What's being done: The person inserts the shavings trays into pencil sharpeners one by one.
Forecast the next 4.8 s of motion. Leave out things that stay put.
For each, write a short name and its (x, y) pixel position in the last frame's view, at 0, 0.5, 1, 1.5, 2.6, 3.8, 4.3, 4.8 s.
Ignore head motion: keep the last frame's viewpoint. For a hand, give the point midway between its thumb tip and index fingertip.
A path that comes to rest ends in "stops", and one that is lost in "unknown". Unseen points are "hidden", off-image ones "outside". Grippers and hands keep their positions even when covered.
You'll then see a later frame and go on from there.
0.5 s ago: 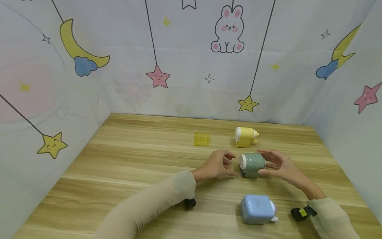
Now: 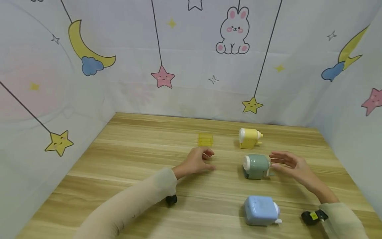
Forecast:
left hand: (211, 160) (201, 155) (192, 145) (195, 140) (198, 138) (201, 138) (204, 138) (205, 138)
right hand: (268, 158) (268, 155) (265, 145) (258, 137) (247, 134) stops

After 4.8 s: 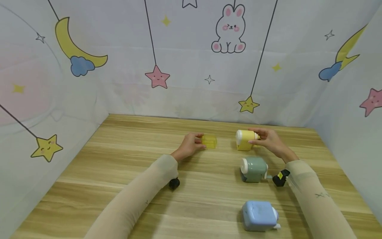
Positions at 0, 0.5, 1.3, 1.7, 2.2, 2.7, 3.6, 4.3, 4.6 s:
transparent yellow shavings tray: (209, 141) (211, 142) (216, 143) (217, 143) (219, 143) (221, 143) (224, 142) (228, 141) (229, 141)
left hand: (202, 140) (203, 140) (208, 141) (210, 141) (212, 141) (214, 141) (217, 141) (220, 141) (221, 140)

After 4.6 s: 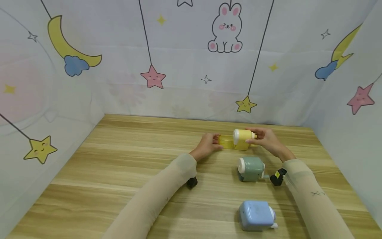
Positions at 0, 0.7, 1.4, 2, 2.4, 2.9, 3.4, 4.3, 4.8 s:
left hand: (218, 141) (221, 140) (223, 141) (223, 141) (224, 141) (224, 141) (225, 141) stops

